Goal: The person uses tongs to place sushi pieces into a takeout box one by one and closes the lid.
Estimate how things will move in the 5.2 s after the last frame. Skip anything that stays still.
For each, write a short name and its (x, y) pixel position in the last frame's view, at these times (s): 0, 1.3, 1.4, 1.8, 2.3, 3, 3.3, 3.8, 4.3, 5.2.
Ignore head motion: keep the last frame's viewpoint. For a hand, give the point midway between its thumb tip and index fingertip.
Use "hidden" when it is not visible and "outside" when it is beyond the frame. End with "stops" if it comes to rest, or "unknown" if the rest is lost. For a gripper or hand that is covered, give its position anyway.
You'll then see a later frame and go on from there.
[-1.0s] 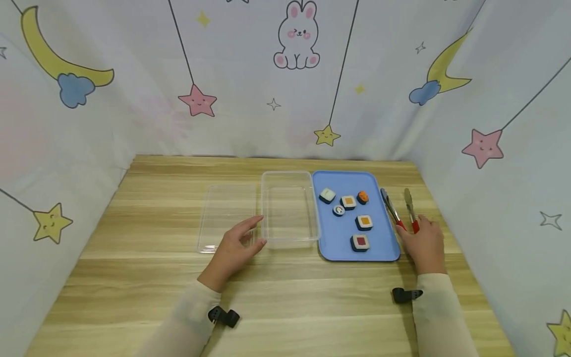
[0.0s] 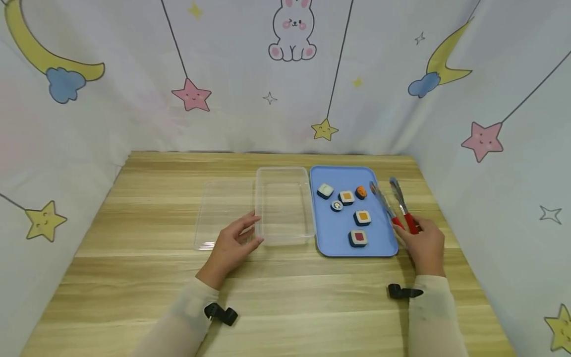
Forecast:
red-handled metal tongs: (400, 214) (387, 216) (387, 216) (386, 215) (373, 207) (311, 197) (302, 192) (293, 190) (294, 190) (332, 182)
orange roe-topped sushi: (360, 192) (361, 192) (361, 192) (360, 190) (341, 179) (275, 185) (268, 185) (264, 187) stops
right hand: (396, 220) (385, 222) (385, 222) (384, 221) (371, 212) (314, 203) (303, 198) (297, 197) (297, 196) (333, 189)

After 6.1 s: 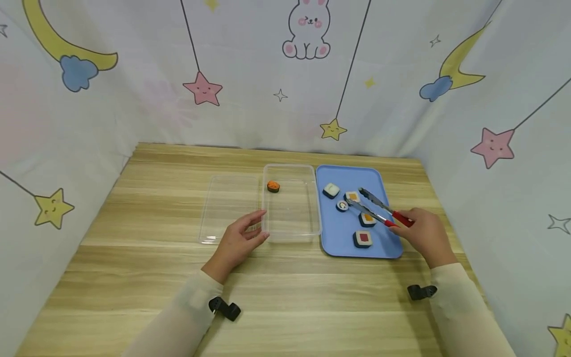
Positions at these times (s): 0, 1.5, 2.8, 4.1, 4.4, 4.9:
red-handled metal tongs: (387, 215) (381, 202) (308, 200) (307, 200) (318, 196) (356, 193)
square sushi with orange center: (352, 198) (347, 182) (274, 196) stops
right hand: (386, 222) (380, 208) (309, 203) (309, 204) (319, 202) (354, 199)

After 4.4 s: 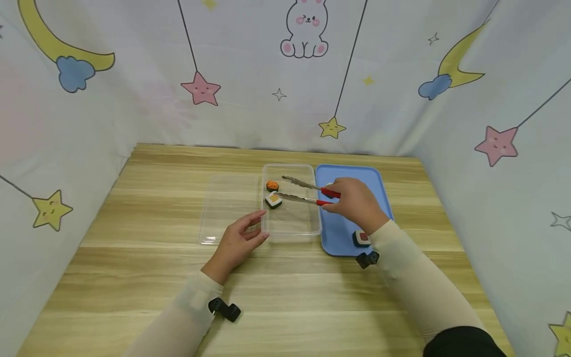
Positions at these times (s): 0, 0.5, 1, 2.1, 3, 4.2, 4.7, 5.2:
red-handled metal tongs: (318, 195) (355, 192) (364, 203) (364, 199) (335, 188) (315, 188) (321, 184) (363, 201)
square sushi with pale green center: (330, 190) (330, 190) (330, 190) (333, 183) (298, 176) (286, 189) stops
right hand: (318, 201) (353, 197) (363, 208) (364, 205) (336, 192) (317, 195) (322, 192) (362, 206)

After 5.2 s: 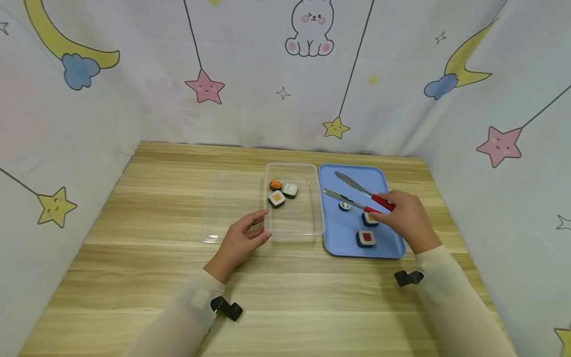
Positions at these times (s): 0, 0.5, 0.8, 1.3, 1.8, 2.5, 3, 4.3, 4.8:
red-handled metal tongs: (367, 201) (380, 220) (380, 219) (380, 214) (361, 200) (317, 209) (312, 211) (380, 206) (402, 230)
small round sushi roll: (344, 205) (344, 205) (345, 205) (343, 197) (322, 182) (278, 211) (277, 216) stops
right hand: (366, 206) (380, 224) (381, 225) (380, 219) (363, 204) (319, 214) (313, 214) (380, 211) (401, 234)

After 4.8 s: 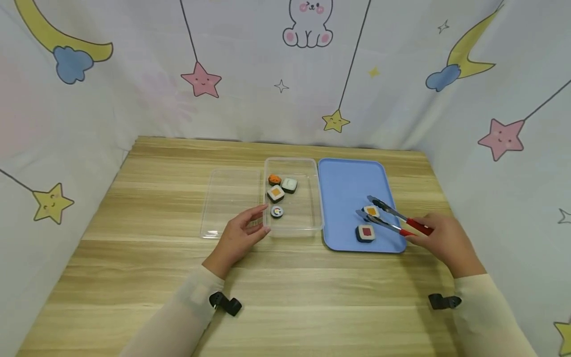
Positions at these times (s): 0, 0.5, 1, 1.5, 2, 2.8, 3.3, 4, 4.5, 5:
red-handled metal tongs: (401, 225) (400, 227) (391, 214) (367, 197) (334, 195) (318, 198) (319, 198) (367, 206) (401, 241) (402, 243)
square sushi with orange center: (370, 212) (371, 211) (361, 198) (334, 184) (301, 189) (290, 203) stops
right hand: (401, 229) (399, 231) (392, 220) (368, 202) (335, 199) (320, 201) (320, 201) (368, 210) (401, 243) (402, 245)

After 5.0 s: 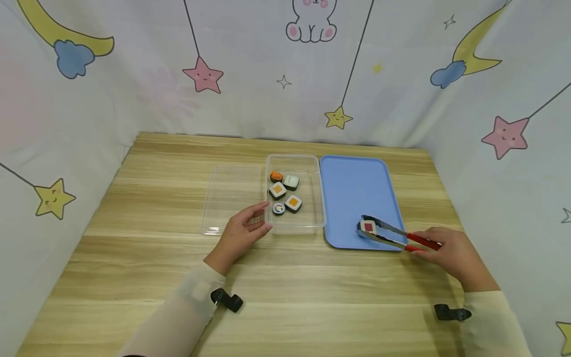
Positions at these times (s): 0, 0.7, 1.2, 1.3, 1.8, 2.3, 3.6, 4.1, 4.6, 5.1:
red-handled metal tongs: (404, 241) (394, 211) (356, 191) (348, 188) (333, 180) (328, 178) (412, 196) (416, 211) stops
square sushi with red center: (368, 228) (358, 196) (317, 185) (311, 185) (303, 185) (303, 186) (307, 193) stops
right hand: (404, 243) (394, 214) (356, 195) (349, 193) (334, 185) (332, 183) (406, 197) (406, 214) (409, 212) (330, 195)

